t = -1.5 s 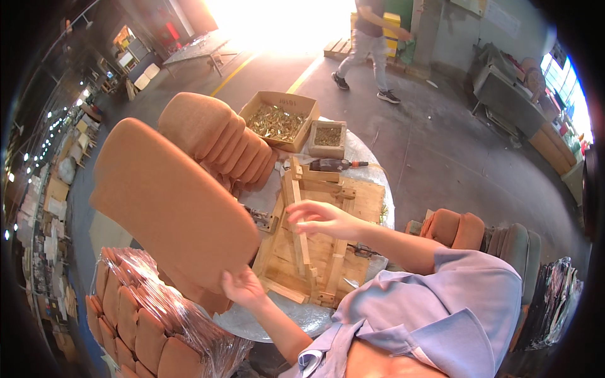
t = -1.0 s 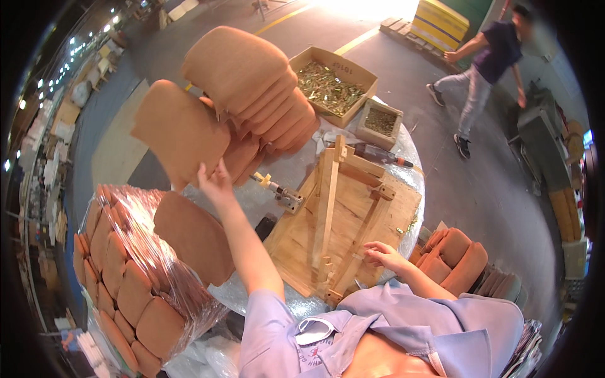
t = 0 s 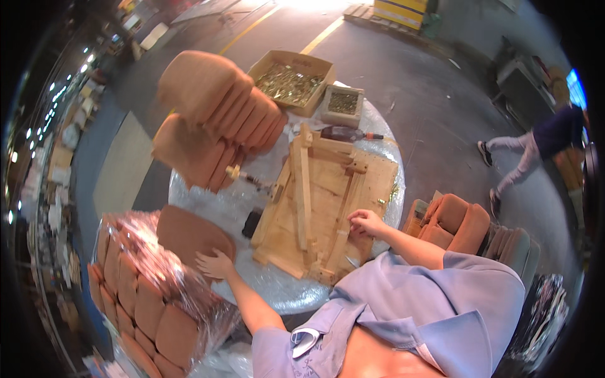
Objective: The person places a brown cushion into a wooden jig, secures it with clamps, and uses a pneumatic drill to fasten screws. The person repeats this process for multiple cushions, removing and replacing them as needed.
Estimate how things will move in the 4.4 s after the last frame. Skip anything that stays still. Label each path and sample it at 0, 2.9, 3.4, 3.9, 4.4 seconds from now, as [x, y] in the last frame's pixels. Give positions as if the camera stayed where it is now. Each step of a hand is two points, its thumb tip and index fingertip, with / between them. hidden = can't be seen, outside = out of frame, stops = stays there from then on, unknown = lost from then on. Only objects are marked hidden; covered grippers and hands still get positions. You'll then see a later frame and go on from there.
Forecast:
brown cushion with white edge: hidden [373, 222] [415, 205] [431, 218] [439, 231]
left hand: [213, 247]/[196, 255] [330, 281]/[313, 259] [399, 195]/[391, 183] [375, 188]/[371, 187] [310, 176]/[294, 169]
right hand: [352, 221]/[348, 219] [413, 209]/[395, 202] [459, 236]/[437, 213] [451, 237]/[429, 220] [457, 247]/[440, 237]

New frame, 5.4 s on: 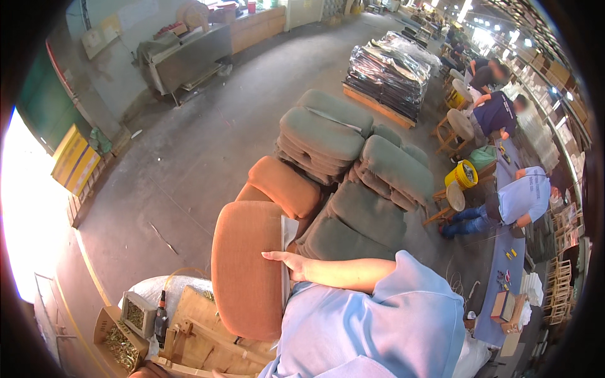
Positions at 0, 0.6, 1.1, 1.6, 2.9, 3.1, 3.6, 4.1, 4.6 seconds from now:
brown cushion with white edge: [248, 269] [243, 268] [191, 259] [191, 326] [231, 357] [233, 357] [233, 357] [228, 362] [223, 360]
curved wooden guide bar with holes: [196, 371] [196, 371] [275, 344] [272, 341] [267, 334] stops
wooden flap with green hinges: hidden hidden [174, 350] hidden [167, 336] [168, 339] [171, 334] [176, 348] [175, 345]
left hand: [210, 360]/[201, 369] [223, 372]/outside [285, 335]/[273, 348] [274, 343]/[272, 347] [173, 342]/[172, 355] [174, 340]/[172, 355] [183, 348]/[180, 361] [226, 377]/outside outside
right hand: [264, 254]/[258, 259] [252, 254]/[246, 258] [192, 228]/[184, 240] [173, 322]/[176, 322] [166, 346]/[168, 333] [166, 346]/[169, 336] [164, 341]/[169, 332] [175, 353]/[166, 353] [184, 358]/[164, 352]

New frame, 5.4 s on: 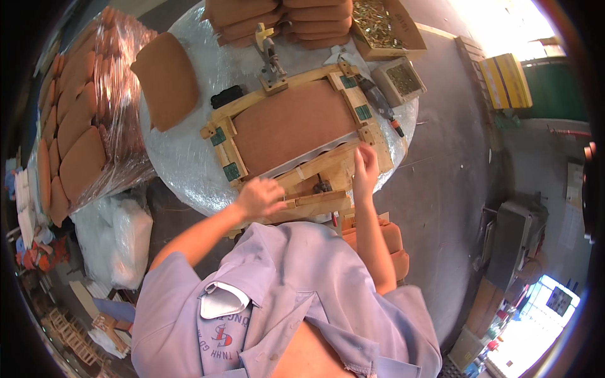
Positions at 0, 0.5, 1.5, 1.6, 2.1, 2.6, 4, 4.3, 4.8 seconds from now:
curved wooden guide bar with holes: [298, 207] [295, 213] [284, 116] stops
straight wooden pressure bar: [312, 166] [312, 166] [323, 158] [322, 159] [324, 152] [319, 150] [311, 160] stops
left hand: [280, 208]/[282, 190] [276, 224]/[283, 201] [293, 177]/[298, 155] [287, 177]/[293, 155] [291, 172]/[296, 153] [288, 171]/[297, 141] [309, 191]/[311, 186] [315, 194]/[318, 191] [327, 183]/[329, 178]
right hand: [357, 152]/[360, 146] [329, 229]/[338, 227] [326, 211]/[330, 209] [324, 211]/[328, 210] [325, 213]/[328, 211] [331, 210]/[335, 212] [323, 159]/[333, 154] [315, 156]/[323, 156] [310, 168]/[318, 164]

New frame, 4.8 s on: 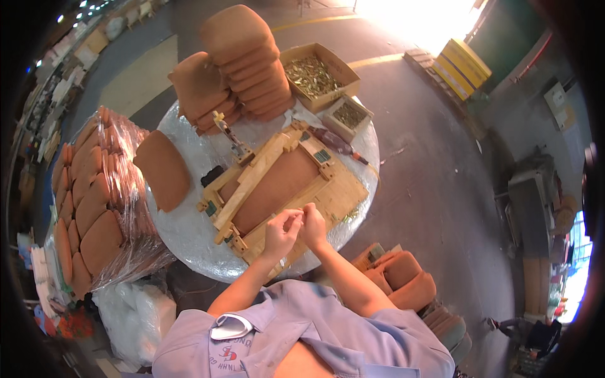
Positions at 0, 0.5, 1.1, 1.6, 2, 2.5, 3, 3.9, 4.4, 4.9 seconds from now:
curved wooden guide bar with holes: [253, 180] [253, 180] [256, 170] [262, 163] [262, 166] [257, 170] [258, 161] [257, 171] [271, 161] [262, 165]
left hand: [300, 218]/[301, 214] [265, 209]/[263, 204] [246, 198]/[231, 190] [254, 183]/[238, 172] [256, 187]/[243, 178] [254, 189]/[243, 180] [248, 182]/[234, 173] [263, 177]/[246, 170] [273, 170]/[257, 166] [267, 174]/[250, 169]
right hand: [291, 215]/[298, 210] [290, 204]/[297, 204] [280, 216]/[287, 216] [288, 128]/[290, 122] [282, 141]/[290, 135] [274, 142]/[278, 146] [266, 140]/[272, 145] [281, 130]/[290, 135] [296, 118]/[302, 120] [293, 115]/[297, 125]

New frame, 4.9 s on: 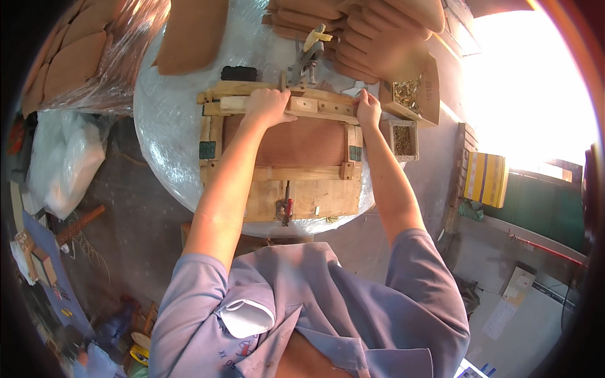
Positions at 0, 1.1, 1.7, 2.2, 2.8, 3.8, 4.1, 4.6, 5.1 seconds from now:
curved wooden guide bar with holes: [293, 105] [284, 113] [282, 105] [287, 108] [292, 107] [295, 112] [293, 104] stops
yellow-handled toggle clamp: [307, 59] [307, 59] [307, 59] [307, 59] [307, 59] [309, 73] [300, 73] stops
wooden flap with green hinges: [209, 135] [204, 156] [205, 151] [207, 138] [207, 138] [207, 138] [207, 138] [212, 145] [207, 145]
left hand: [293, 120]/[280, 100] [201, 125]/[196, 133] [200, 119]/[191, 123] [299, 121]/[281, 97] [302, 125]/[286, 101] [301, 125]/[289, 106] [258, 105]/[249, 94] [203, 123]/[201, 130] [197, 128]/[195, 137]
right hand: [363, 90]/[356, 100] [363, 94]/[355, 107] [349, 91]/[354, 105] [346, 93]/[352, 99] [288, 4]/[288, 5] [298, 36]/[298, 46] [326, 43]/[323, 51] [362, 130]/[367, 133] [366, 135]/[360, 144]

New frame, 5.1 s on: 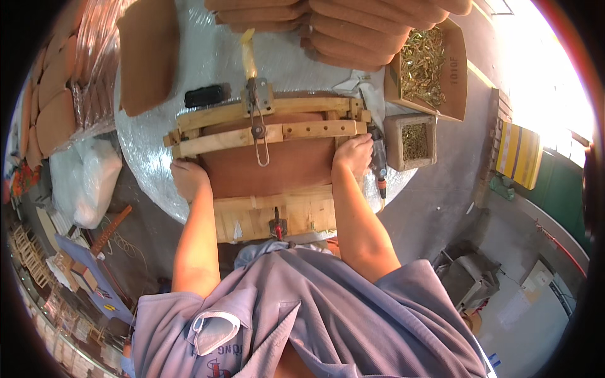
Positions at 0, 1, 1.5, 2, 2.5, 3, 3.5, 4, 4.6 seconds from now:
small brass bracket: hidden hidden hidden hidden [335, 215] [334, 200] hidden hidden [332, 148]
small brass bracket: hidden hidden hidden hidden hidden [308, 214] hidden hidden [237, 176]
left hand: [178, 159]/[182, 163] [178, 159]/[170, 156] [315, 237]/[315, 232] [311, 222]/[313, 222] [315, 221]/[314, 219] [307, 220]/[302, 215] [307, 220]/[305, 213] [303, 210]/[297, 208] [237, 181]/[238, 183]
right hand: [369, 135]/[365, 141] [328, 228]/[335, 221] [330, 224]/[333, 223] [329, 224]/[332, 222] [336, 220]/[341, 217] [337, 205]/[338, 198] [316, 231]/[315, 226] [314, 230]/[315, 226] [333, 154]/[336, 152]

